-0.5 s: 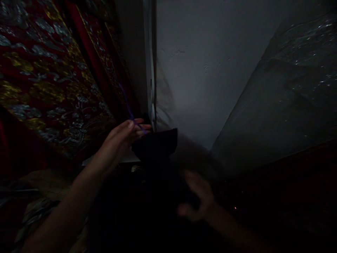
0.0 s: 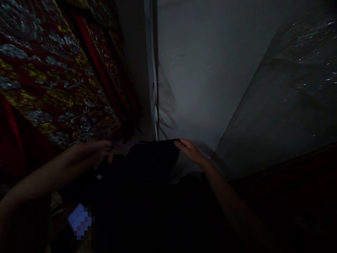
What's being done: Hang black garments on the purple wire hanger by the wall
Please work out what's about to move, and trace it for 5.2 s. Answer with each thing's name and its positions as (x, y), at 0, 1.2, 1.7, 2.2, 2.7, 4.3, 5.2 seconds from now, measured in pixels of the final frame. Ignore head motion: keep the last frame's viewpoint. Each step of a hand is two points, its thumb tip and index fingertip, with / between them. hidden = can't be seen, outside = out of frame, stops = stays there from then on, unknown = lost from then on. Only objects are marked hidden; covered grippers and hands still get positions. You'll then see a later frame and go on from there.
black zippered garment: (140, 186) (159, 165) (159, 166) (156, 164) (160, 165) (154, 183) (149, 185)
purple wire hanger: (115, 144) (154, 108) stops
left hand: (112, 148)/(114, 144) (159, 181)/(151, 169) (161, 182)/(160, 182) (163, 180)/(163, 183) (155, 136)/(158, 126) unknown
right hand: (173, 141)/(170, 142) (155, 175)/(161, 182) (160, 177)/(162, 184) (164, 151)/(164, 155) (162, 126)/(162, 133) (164, 162)/(164, 161) (170, 133)/(172, 139)

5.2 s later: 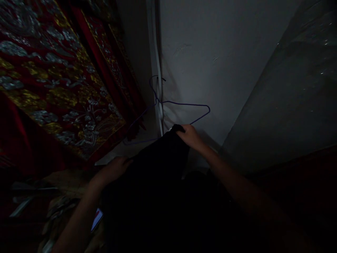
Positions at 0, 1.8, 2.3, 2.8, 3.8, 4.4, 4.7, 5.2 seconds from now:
black zippered garment: (155, 183) (165, 160) (153, 170) (156, 154) (157, 158) (162, 159) (163, 158) (166, 169)
purple wire hanger: (160, 105) (158, 99) (138, 120) (182, 96) (166, 103) stops
left hand: (134, 159)/(136, 162) (134, 111)/(134, 115) (149, 123)/(151, 124) (158, 139)/(162, 140) (149, 163)/(146, 158) (167, 175)/(168, 175) (168, 171)/(168, 172) (163, 122)/(164, 122)
right hand: (175, 130)/(178, 135) (219, 100)/(205, 106) (168, 149)/(165, 132) (187, 131)/(198, 109) (161, 177)/(158, 177) (164, 167)/(164, 176) (170, 120)/(170, 128) (167, 123)/(168, 132)

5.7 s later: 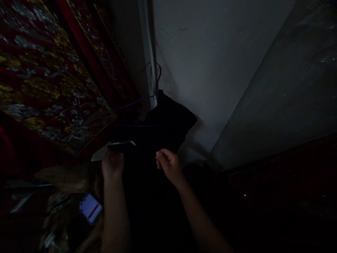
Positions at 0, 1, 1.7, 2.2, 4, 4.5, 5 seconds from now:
black zippered garment: (147, 172) (170, 181) (163, 178) (154, 179) (165, 159) (149, 184) (140, 182)
purple wire hanger: (156, 95) (156, 95) (170, 92) (160, 99) (157, 95) (122, 129) (104, 138)
right hand: (157, 151)/(157, 159) (178, 126)/(172, 122) (186, 124)/(188, 131) (177, 137)/(174, 141) (212, 108)/(208, 113) (200, 210)/(182, 181) (171, 141)/(167, 141)

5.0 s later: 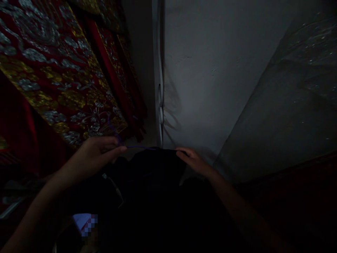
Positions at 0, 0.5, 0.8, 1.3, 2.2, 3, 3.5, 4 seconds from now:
black zippered garment: (145, 190) (157, 168) (160, 171) (166, 169) (169, 171) (158, 155) (156, 164) (160, 165)
purple wire hanger: (118, 144) (157, 104) (157, 102) (161, 107) stops
left hand: (127, 148)/(120, 156) (136, 150)/(133, 145) (152, 159)/(146, 153) (157, 144)/(145, 142) (156, 140)/(150, 142) (149, 155)/(149, 163) (146, 159)/(143, 171) (158, 180)/(158, 176)
right hand: (176, 151)/(171, 151) (202, 112)/(197, 116) (201, 108)/(196, 113) (210, 123)/(204, 125) (206, 131)/(199, 129) (159, 176)/(159, 184) (158, 175)/(155, 175) (164, 181)/(160, 182)

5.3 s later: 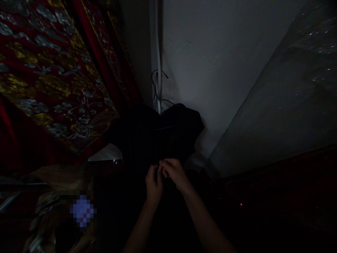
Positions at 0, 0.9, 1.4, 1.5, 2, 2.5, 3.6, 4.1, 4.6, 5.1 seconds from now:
black zippered garment: (155, 156) (157, 164) (149, 168) (150, 170) (160, 198) (166, 188) (162, 162) (165, 165) (160, 164) (156, 164)
purple wire hanger: (156, 100) (156, 100) (156, 100) (156, 100) (156, 100) (156, 100) (157, 100) (156, 100) (153, 100) (123, 109)
left hand: (160, 169)/(162, 170) (152, 111)/(153, 112) (118, 148)/(120, 152) (121, 149)/(123, 152) (155, 153)/(157, 154) unknown
right hand: (159, 159)/(160, 168) (158, 123)/(160, 131) (161, 153)/(161, 162) (164, 155)/(164, 163) (155, 164)/(152, 158) (172, 141)/(168, 141) (194, 114)/(195, 108) unknown

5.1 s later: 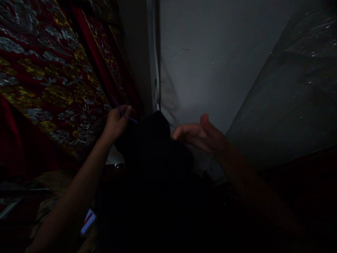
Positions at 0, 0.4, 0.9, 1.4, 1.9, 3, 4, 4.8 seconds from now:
black zippered garment: (157, 169) (131, 192) (162, 165) (166, 169) (155, 164) (163, 159) (153, 177) (175, 200)
purple wire hanger: (124, 115) (132, 139) (173, 99) (164, 107) stops
left hand: (133, 108)/(135, 114) (140, 120)/(166, 133) (130, 141)/(134, 146) (151, 169)/(145, 163) (154, 171)/(150, 168) (163, 166)/(162, 159) (123, 159)/(122, 160) (164, 181)/(165, 178)
right hand: (199, 111)/(171, 141) (166, 138)/(164, 132) (214, 116)/(210, 121) (207, 126)/(210, 124) (160, 171)/(161, 182) (164, 122)/(163, 132) (164, 160)/(164, 171) (173, 157)/(173, 156)

